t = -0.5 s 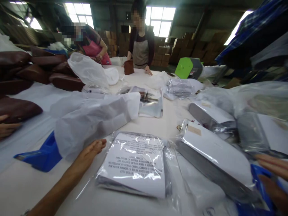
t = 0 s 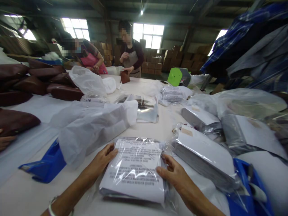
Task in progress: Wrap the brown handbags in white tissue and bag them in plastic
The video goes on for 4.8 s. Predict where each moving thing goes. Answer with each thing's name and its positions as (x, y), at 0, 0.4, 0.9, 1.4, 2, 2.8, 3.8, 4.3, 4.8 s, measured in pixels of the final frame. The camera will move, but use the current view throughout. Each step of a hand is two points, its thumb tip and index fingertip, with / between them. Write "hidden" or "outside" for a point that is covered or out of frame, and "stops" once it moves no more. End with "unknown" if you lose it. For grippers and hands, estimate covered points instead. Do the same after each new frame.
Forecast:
wrapped handbag in clear plastic bag with printed warning: (136, 169) (130, 190) (133, 206) (135, 212) (135, 205) outside hidden hidden (129, 210)
left hand: (119, 148)/(121, 143) (85, 184)/(92, 153) (93, 206)/(99, 172) outside/(94, 196) outside outside/(126, 212) unknown
right hand: (158, 167)/(156, 155) (166, 202)/(167, 174) outside/(177, 211) outside outside outside (218, 158)/(211, 150) (209, 141)/(209, 137) unknown

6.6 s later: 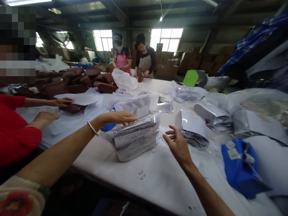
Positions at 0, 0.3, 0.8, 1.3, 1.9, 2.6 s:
wrapped handbag in clear plastic bag with printed warning: hidden (137, 138) (133, 134) (141, 143) stops
right hand: (166, 133)/(169, 126) (173, 132)/(173, 126) (149, 134)/(150, 128) (164, 148)/(161, 146) (157, 146)/(157, 141) (153, 148)/(155, 147)

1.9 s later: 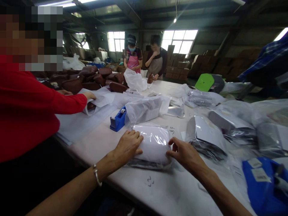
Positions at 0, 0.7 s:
left hand: (141, 150)/(140, 142) (138, 150)/(134, 149)
right hand: (169, 152)/(169, 147) (164, 153)/(166, 153)

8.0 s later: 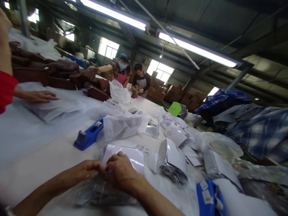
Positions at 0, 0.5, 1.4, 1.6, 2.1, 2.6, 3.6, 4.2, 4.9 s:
wrapped handbag in clear plastic bag with printed warning: (121, 171) (123, 176) (121, 170) (122, 174) (127, 172) (127, 172) (124, 173) (138, 192) (127, 188)
left hand: (103, 172)/(105, 175) (112, 178)/(114, 167) (108, 183)/(106, 170) (111, 181)/(109, 169) (122, 167)/(132, 158) (127, 175)/(133, 158) outside outside outside
right hand: (105, 177)/(107, 172) (111, 176)/(112, 179) (122, 200)/(123, 208) (123, 202)/(125, 208) (122, 184)/(122, 184) (129, 192)/(129, 188) outside outside (141, 186)/(143, 169)

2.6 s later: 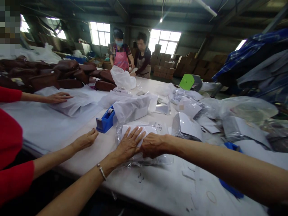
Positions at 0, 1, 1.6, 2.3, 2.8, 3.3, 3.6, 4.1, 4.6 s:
wrapped handbag in clear plastic bag with printed warning: (142, 144) (140, 145) (150, 156) (143, 154) (141, 151) (156, 137) (155, 144) (147, 143) (143, 140)
left hand: (143, 146)/(145, 134) (147, 191)/(148, 176) (155, 175)/(152, 182) outside (140, 193)/(144, 187) (153, 133)/(153, 137) (151, 128)/(155, 131) (160, 123)/(160, 126) (136, 170)/(138, 173)
right hand: (146, 157)/(145, 155) (172, 190)/(164, 174) outside (156, 153)/(157, 141) (159, 154)/(159, 139) (159, 137)/(160, 140) (171, 148)/(175, 149) (172, 144)/(164, 139) (167, 154)/(167, 154)

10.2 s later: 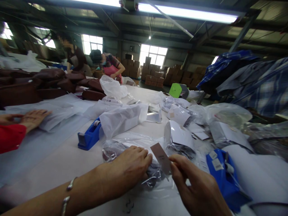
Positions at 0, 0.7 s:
left hand: (147, 173)/(149, 166) (146, 150)/(150, 149)
right hand: (174, 170)/(166, 163) (179, 168)/(166, 157)

